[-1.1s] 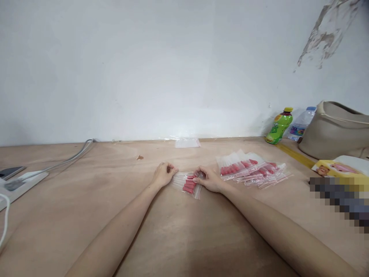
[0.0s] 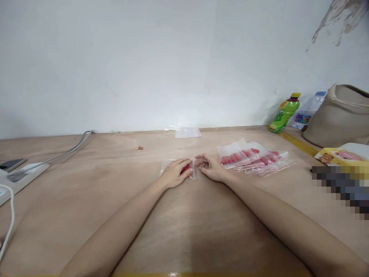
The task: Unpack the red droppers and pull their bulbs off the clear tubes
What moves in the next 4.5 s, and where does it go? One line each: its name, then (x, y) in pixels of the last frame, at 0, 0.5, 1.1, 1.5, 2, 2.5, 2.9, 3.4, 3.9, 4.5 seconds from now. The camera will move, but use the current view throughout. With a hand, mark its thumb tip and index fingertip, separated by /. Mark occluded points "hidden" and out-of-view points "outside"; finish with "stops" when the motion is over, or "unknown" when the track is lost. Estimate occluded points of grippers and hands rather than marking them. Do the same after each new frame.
left hand: (192, 170)/(195, 161) (186, 165)/(194, 160) (186, 163)/(191, 165) (185, 161)/(189, 164) (180, 159)/(181, 155) (179, 171)/(179, 161) (181, 174)/(181, 163) (182, 174)/(182, 163) (181, 175)/(181, 163) (180, 172)/(178, 161)
right hand: (200, 168)/(196, 159) (195, 172)/(191, 164) (192, 165)/(191, 169) (192, 165)/(189, 169) (195, 163)/(191, 164) (189, 171)/(191, 169) (188, 172)/(190, 167) (187, 170)/(187, 166) (186, 172)/(187, 169) (194, 172)/(191, 162)

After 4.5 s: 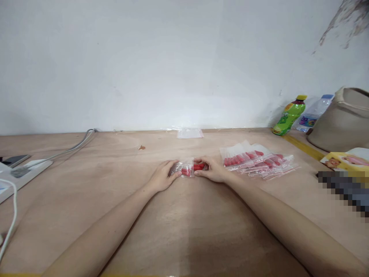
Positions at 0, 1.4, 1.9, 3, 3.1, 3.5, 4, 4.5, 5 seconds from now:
clear zip bag: (182, 169) (178, 164) (178, 164) (181, 165) (183, 167) (181, 169) (179, 169) (174, 163) (177, 163)
bunch of three red droppers: (195, 167) (206, 163) (207, 162) (206, 164) (203, 165) (204, 164) (206, 163) (206, 163) (197, 165)
pair of red droppers: hidden (179, 166) (179, 166) (181, 168) (182, 169) (182, 171) (185, 169) (200, 149) (199, 159)
left hand: (182, 172)/(180, 161) (176, 168)/(173, 162) (176, 168)/(173, 162) (177, 169)/(175, 162) (179, 171)/(177, 162) (180, 171)/(178, 163) (180, 172)/(178, 162) (175, 171)/(168, 166) (175, 169)/(180, 162)
right hand: (196, 172)/(193, 162) (206, 167)/(206, 161) (207, 164)/(207, 163) (204, 169)/(203, 164) (201, 169)/(199, 166) (185, 174)/(188, 171) (186, 173)/(186, 169) (206, 149)/(204, 146) (202, 164)/(194, 161)

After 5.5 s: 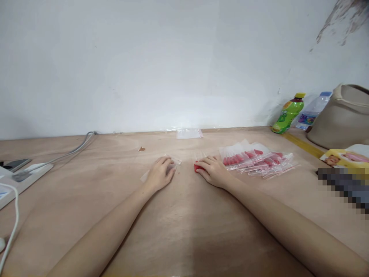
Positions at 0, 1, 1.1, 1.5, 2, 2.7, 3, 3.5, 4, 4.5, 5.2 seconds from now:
clear zip bag: (161, 169) (123, 171) (128, 170) stops
clear zip bag: (232, 156) (231, 158) (231, 157) (223, 143) (174, 187) (169, 182) (170, 181) (173, 181) (178, 182) (175, 183) (172, 183)
bunch of three red droppers: (198, 165) (204, 164) (204, 164) (204, 164) (204, 164) (194, 162) (191, 158) (194, 159) stops
pair of red droppers: (198, 165) (197, 163) (197, 163) (197, 163) (194, 162) (190, 160) (187, 158) stops
left hand: (174, 168)/(175, 164) (149, 158)/(146, 154) (157, 159)/(154, 155) (180, 171)/(178, 161) (171, 172)/(169, 157) (177, 179)/(179, 169) (180, 187)/(185, 171) (185, 185)/(186, 168) (191, 187)/(192, 169) (189, 182)/(193, 175) (187, 178)/(192, 183)
right hand: (198, 169)/(196, 166) (234, 153)/(243, 150) (234, 153)/(242, 151) (227, 139)/(228, 140) (180, 171)/(180, 170) (188, 165)/(188, 158) (185, 162)/(188, 158) (192, 171)/(193, 173) (190, 177)/(193, 179) (193, 180)/(192, 177) (192, 179)/(194, 182)

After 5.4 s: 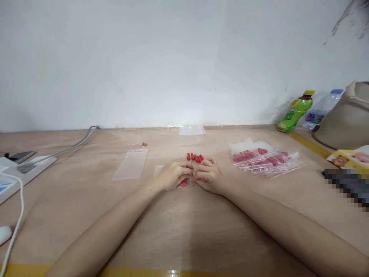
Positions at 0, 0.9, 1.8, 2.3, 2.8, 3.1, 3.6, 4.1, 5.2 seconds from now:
pair of red droppers: hidden hidden hidden hidden hidden hidden (187, 172) (205, 153) (207, 156)
left hand: (190, 174)/(193, 179) (190, 172)/(190, 176) (187, 173)/(191, 175) (182, 168)/(187, 170) (183, 182)/(185, 161) (183, 185)/(182, 162) (183, 185)/(185, 164) stops
right hand: (193, 176)/(196, 179) (193, 174)/(194, 176) (193, 173)/(192, 177) (193, 174)/(192, 179) (193, 174)/(188, 174) (188, 174)/(190, 175) (188, 174)/(183, 171) (214, 149)/(212, 147) (212, 158)/(208, 156)

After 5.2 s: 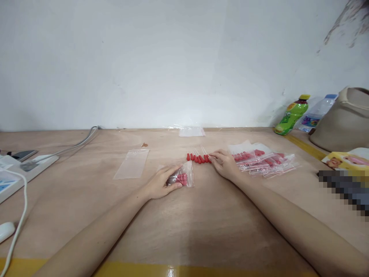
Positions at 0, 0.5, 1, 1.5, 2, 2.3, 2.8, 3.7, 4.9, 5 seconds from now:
clear zip bag: (179, 176) (190, 191) (189, 183) (191, 179) (192, 180) (191, 180) (191, 180) (188, 178) stops
bunch of three red droppers: (180, 179) (187, 193) (188, 181) (188, 175) (188, 176) (187, 177) (184, 175) (179, 176) (178, 180) (176, 180)
left hand: (180, 185)/(183, 166) (183, 190)/(191, 183) (172, 169)/(172, 175) (184, 181)/(188, 169) (184, 178)/(185, 176) (186, 183)/(186, 176) (181, 176)/(183, 176) (175, 176)/(178, 174) (181, 188)/(179, 182) (179, 186)/(176, 184)
right hand: (211, 158)/(207, 156) (199, 184)/(192, 184) (195, 188)/(201, 188) (200, 183)/(196, 175) (200, 183)/(194, 174) (200, 181)/(192, 175) (201, 182)/(192, 174) (201, 187)/(193, 172) stops

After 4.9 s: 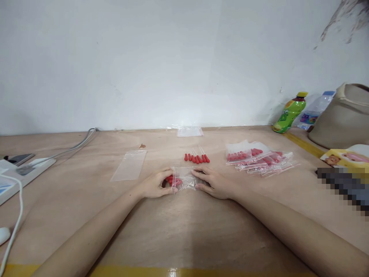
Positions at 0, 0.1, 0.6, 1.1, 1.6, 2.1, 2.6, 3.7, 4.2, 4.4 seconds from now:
clear zip bag: (186, 180) (185, 180) (184, 177) (184, 177) (184, 177) (184, 178) (184, 177) (160, 177) (129, 167) (127, 171)
clear zip bag of red droppers: (237, 152) (237, 152) (237, 152) (237, 152) (237, 152) (237, 152) (237, 152) (239, 155) (235, 155) (225, 164)
bunch of three red droppers: (175, 181) (173, 181) (150, 165) (164, 156) (167, 157) stops
left hand: (178, 189)/(176, 183) (177, 187)/(173, 185) (151, 170)/(154, 167) (167, 157)/(167, 157) (171, 163)/(166, 157) (162, 153)/(160, 154) (162, 154)/(161, 156) (151, 161)/(150, 161) (134, 151)/(137, 148) (160, 163)/(162, 160)
right hand: (198, 187)/(190, 173) (198, 187)/(190, 173) (198, 187)/(191, 174) (198, 186)/(191, 174) (198, 187)/(191, 174) (198, 187)/(191, 174) (198, 187)/(191, 173) (228, 162)/(227, 157) (232, 161)/(232, 162) (224, 170)/(227, 172)

